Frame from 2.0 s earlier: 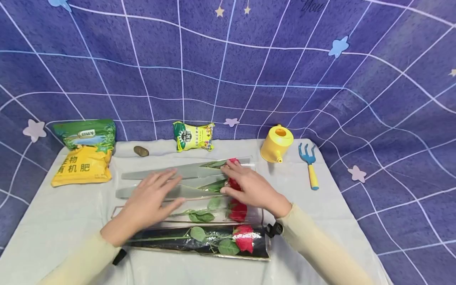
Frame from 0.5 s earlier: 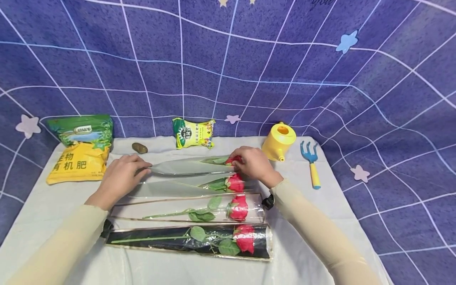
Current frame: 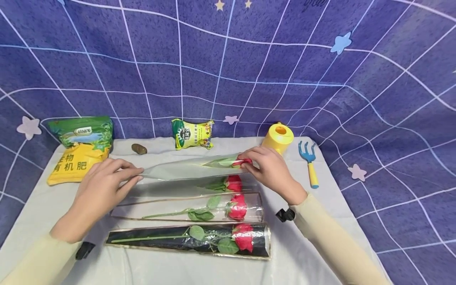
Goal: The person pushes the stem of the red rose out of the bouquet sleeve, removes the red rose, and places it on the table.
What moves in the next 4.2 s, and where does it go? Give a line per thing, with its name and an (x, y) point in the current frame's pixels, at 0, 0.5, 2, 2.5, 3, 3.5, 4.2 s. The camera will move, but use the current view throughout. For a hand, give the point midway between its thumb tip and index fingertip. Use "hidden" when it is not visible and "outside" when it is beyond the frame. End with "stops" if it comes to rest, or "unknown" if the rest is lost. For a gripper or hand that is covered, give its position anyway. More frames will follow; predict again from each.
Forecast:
translucent grey bouquet sleeve: (192, 168) (190, 175) (207, 180) (211, 181) (212, 181) (214, 176) (211, 181)
red rose with stem: (219, 164) (219, 168) (231, 164) (239, 164) (249, 160) (251, 159) (248, 164)
left hand: (137, 175) (134, 184) (169, 204) (184, 195) (180, 195) (177, 193) (181, 196)
right hand: (236, 162) (236, 166) (225, 168) (216, 177) (234, 167) (242, 165) (227, 175)

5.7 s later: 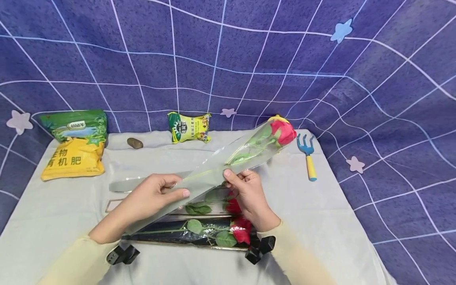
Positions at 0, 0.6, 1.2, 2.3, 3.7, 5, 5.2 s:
red rose with stem: (248, 154) (248, 154) (255, 151) (262, 157) (256, 160) (253, 160) (251, 159)
right hand: (225, 178) (220, 172) (217, 172) (220, 175) (238, 164) (249, 156) (247, 159)

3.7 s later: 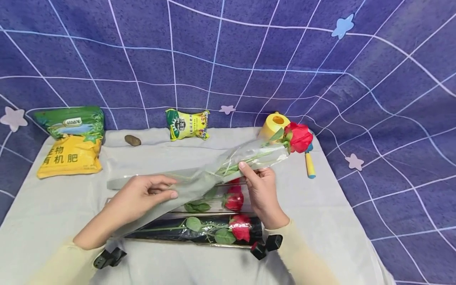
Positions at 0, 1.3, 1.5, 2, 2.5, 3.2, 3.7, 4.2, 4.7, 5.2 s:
translucent grey bouquet sleeve: (204, 177) (202, 175) (203, 175) (202, 176) (199, 176) (196, 177) (196, 180) (192, 188) (183, 209) (178, 214)
red rose with stem: (255, 158) (252, 158) (250, 157) (253, 158) (256, 156) (247, 159) (247, 165) (261, 165) (311, 177) (312, 192)
left hand: (173, 190) (175, 186) (177, 186) (182, 185) (175, 184) (172, 183) (172, 186) (165, 189) (147, 209) (150, 213)
right hand: (237, 162) (249, 154) (246, 157) (232, 165) (238, 160) (266, 157) (268, 154) (287, 151) (337, 149) (304, 172)

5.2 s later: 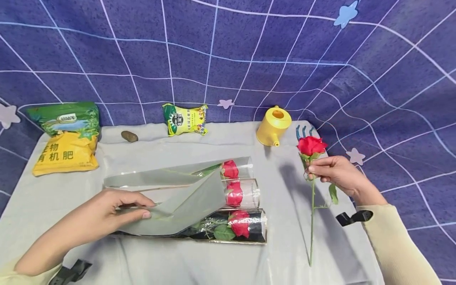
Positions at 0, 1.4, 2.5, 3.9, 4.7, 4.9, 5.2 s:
translucent grey bouquet sleeve: (175, 212) (176, 210) (169, 158) (174, 147) stops
red rose with stem: (313, 188) (306, 198) (292, 194) stops
translucent grey bouquet sleeve: (180, 175) (180, 175) (180, 175) (180, 175) (174, 166) (174, 166) (173, 160)
left hand: (146, 212) (151, 214) (104, 168) (133, 157) (151, 175) (151, 172) (148, 166)
right hand: (304, 168) (294, 174) (235, 142) (225, 138) (215, 169) (217, 168) (220, 161)

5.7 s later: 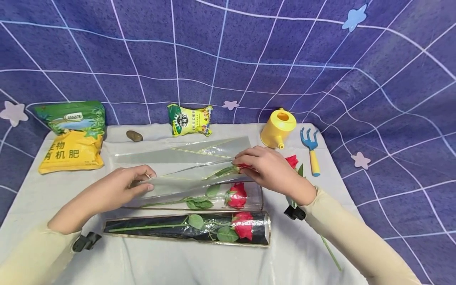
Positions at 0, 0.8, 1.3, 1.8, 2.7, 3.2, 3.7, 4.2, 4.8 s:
translucent grey bouquet sleeve: (191, 177) (191, 179) (196, 162) (198, 164) (202, 163) stops
red rose with stem: (221, 173) (221, 170) (218, 150) (229, 148) (235, 141) (238, 139) (250, 140) (249, 140) (241, 138)
left hand: (150, 183) (164, 186) (165, 175) (173, 183) (184, 186) (181, 186) (176, 185) (170, 182) (185, 171)
right hand: (233, 167) (232, 163) (222, 176) (229, 153) (227, 154) (209, 165) (224, 154) (231, 150) (227, 154)

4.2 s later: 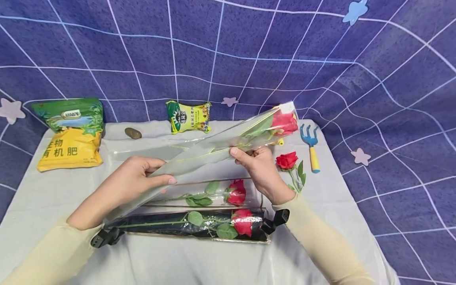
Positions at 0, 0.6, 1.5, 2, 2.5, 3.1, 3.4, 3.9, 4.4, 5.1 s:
translucent grey bouquet sleeve: (202, 155) (201, 158) (194, 160) (194, 159) (197, 160) (199, 157) (196, 157) stops
red rose with stem: (247, 137) (239, 134) (226, 139) (233, 139) (230, 134) (234, 136) (229, 135) (231, 135) (241, 137) (233, 140)
left hand: (167, 180) (183, 168) (178, 165) (179, 165) (183, 172) (187, 180) (185, 184) (187, 184) (185, 182) (174, 186)
right hand: (229, 146) (225, 151) (209, 168) (209, 168) (231, 140) (230, 138) (228, 147) (221, 150) (229, 141) (215, 157)

